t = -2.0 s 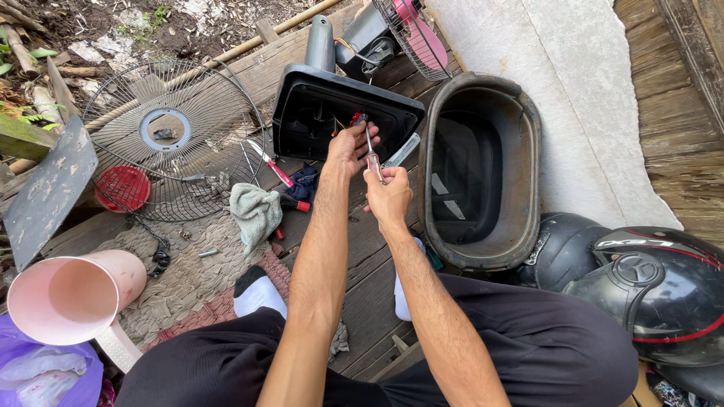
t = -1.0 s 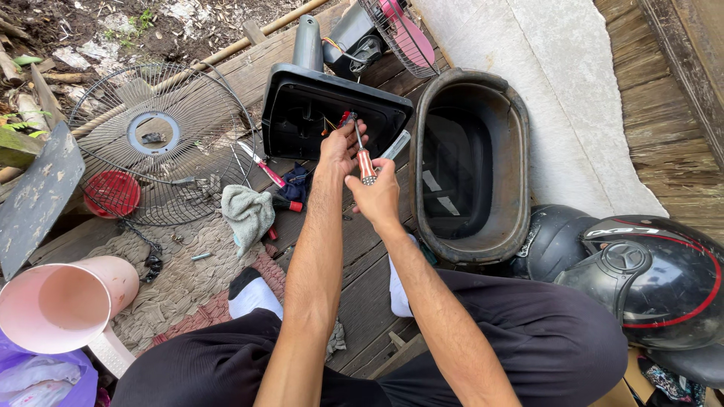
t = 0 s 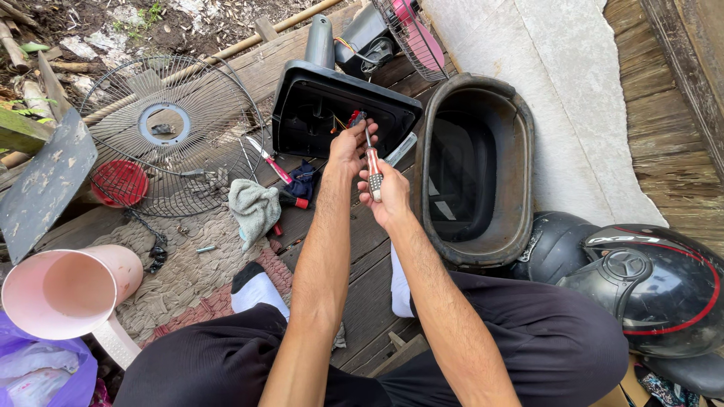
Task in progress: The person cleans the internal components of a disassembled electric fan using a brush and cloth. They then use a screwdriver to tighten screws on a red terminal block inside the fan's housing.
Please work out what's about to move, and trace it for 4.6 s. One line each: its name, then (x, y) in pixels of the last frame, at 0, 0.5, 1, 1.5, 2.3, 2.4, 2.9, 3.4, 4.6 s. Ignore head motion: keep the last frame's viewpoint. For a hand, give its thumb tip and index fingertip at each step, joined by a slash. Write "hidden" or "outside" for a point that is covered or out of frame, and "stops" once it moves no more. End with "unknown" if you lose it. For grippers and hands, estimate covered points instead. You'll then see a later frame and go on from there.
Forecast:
right hand: (377, 160)/(368, 164) (365, 175)/(380, 161) (380, 163)/(375, 165) (366, 171)/(378, 162) (360, 174)/(372, 152) (362, 170)/(374, 155) (375, 162)/(373, 163) (362, 167)/(374, 151) (365, 172)/(370, 162)

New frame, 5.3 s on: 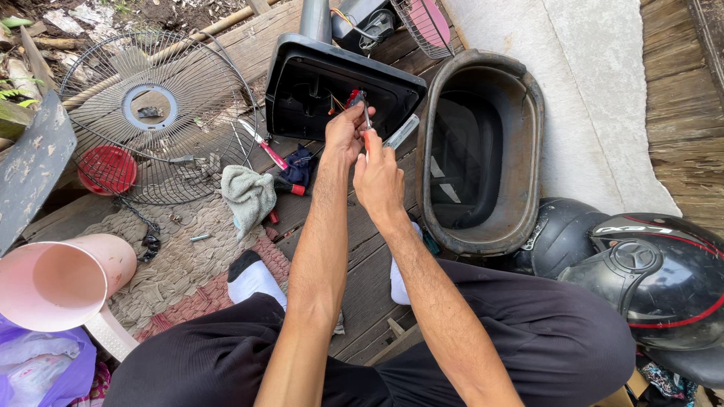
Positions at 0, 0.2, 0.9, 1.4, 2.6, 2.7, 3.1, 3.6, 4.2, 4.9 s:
red-and-white handled screwdriver: (369, 131) (369, 135) (370, 129) (373, 137) (373, 135) (372, 134) (372, 141) (370, 148) (347, 176) (338, 179)
switch block with red buttons: (358, 97) (357, 96) (357, 98) (359, 95) (359, 96) (359, 96) (357, 95) (355, 93) (337, 103) (337, 103)
left hand: (360, 103)/(365, 106) (361, 101)/(367, 104) (363, 102)/(369, 104) (359, 99)/(371, 103) (358, 96)/(366, 102) (358, 95)/(366, 101) (357, 96)/(365, 101) (351, 96)/(369, 106) (314, 138)/(320, 144) (316, 187)/(308, 187)
right hand: (361, 157)/(371, 130) (362, 151)/(373, 132) (363, 162)/(373, 134) (367, 149)/(378, 132) (376, 140)/(378, 134) (377, 138)/(377, 132) (385, 137)/(379, 129) (378, 152)/(368, 151) (350, 196)/(351, 179) (348, 196)/(346, 179)

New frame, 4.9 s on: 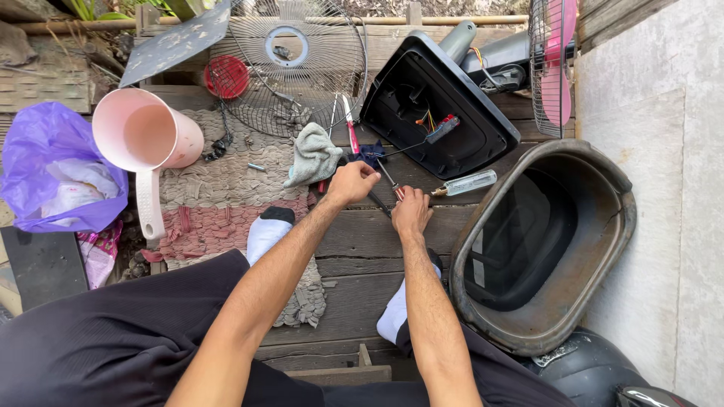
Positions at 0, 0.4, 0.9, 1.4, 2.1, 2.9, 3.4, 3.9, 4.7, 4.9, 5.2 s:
red-and-white handled screwdriver: (396, 189) (390, 191) (380, 173) (389, 192) stops
small metal screw: hidden hidden hidden hidden hidden hidden (230, 123) (270, 119) (358, 146) (374, 155) (407, 165)
left hand: (378, 176)/(370, 174) (367, 197)/(361, 186) (337, 185)/(332, 173) (284, 203)/(285, 189) (226, 175)/(227, 169) (224, 151)/(226, 149) (224, 120)/(230, 123) (268, 120)/(272, 119) (361, 144)/(358, 138) (371, 153)/(368, 151) (393, 155)/(390, 150)
right hand: (398, 204)/(404, 189) (391, 203)/(401, 187) (380, 188)/(388, 173) (301, 168)/(303, 156) (260, 164)/(257, 154) (241, 140)/(241, 136) (228, 124)/(232, 119) (263, 126)/(272, 114) (357, 151)/(362, 146) (374, 158)/(378, 157) (406, 166)/(408, 166)

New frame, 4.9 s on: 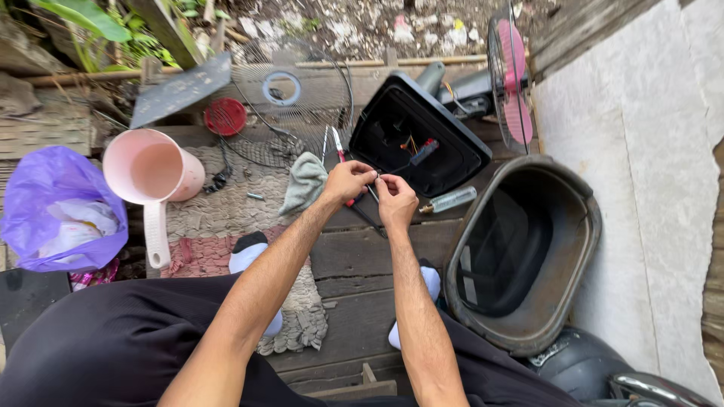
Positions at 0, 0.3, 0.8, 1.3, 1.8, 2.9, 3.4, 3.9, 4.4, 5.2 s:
electric fan with black base and pink blades: (420, 136) (420, 136) (420, 136) (420, 136) (421, 130) (414, 123) stops
switch block with red buttons: (424, 151) (424, 151) (424, 151) (430, 149) (427, 146) (419, 128) stops
small metal screw: (378, 175) (407, 184) (419, 173) (422, 166) (439, 169) (449, 119) (441, 148) (432, 142) (433, 141) hidden
left hand: (375, 173)/(372, 172) (394, 175)/(391, 171) (414, 169)/(410, 159) (417, 164)/(412, 158) (418, 162)/(411, 156) (422, 142)/(429, 145) stops
right hand: (379, 177)/(382, 176) (406, 185)/(408, 184) (419, 174)/(419, 174) (424, 168)/(425, 167) (439, 171)/(443, 169) (453, 121)/(457, 114) (443, 152)/(445, 150) (433, 145)/(435, 142) stops

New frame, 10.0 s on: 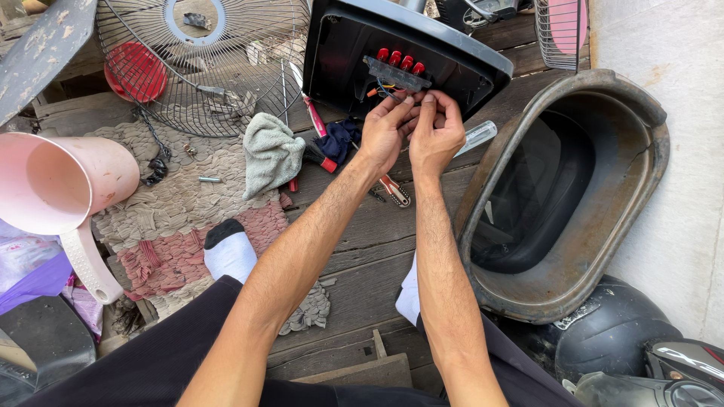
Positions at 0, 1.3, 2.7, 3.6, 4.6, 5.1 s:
red-and-white handled screwdriver: (393, 189) (373, 176) (442, 316) (441, 339) (401, 201) (398, 178)
small metal screw: hidden (356, 130) (416, 157) (404, 166) (422, 113) (424, 95)
left hand: (408, 99)/(416, 93) (353, 130)/(355, 121) (401, 154)/(408, 147) (399, 162)/(401, 135) (410, 128)/(413, 109) (415, 113)/(416, 97)
right hand: (429, 96)/(428, 93) (374, 179)/(375, 159) (430, 224)/(426, 175) (417, 238)/(413, 184) (418, 142)/(425, 111) (421, 121)/(428, 93)

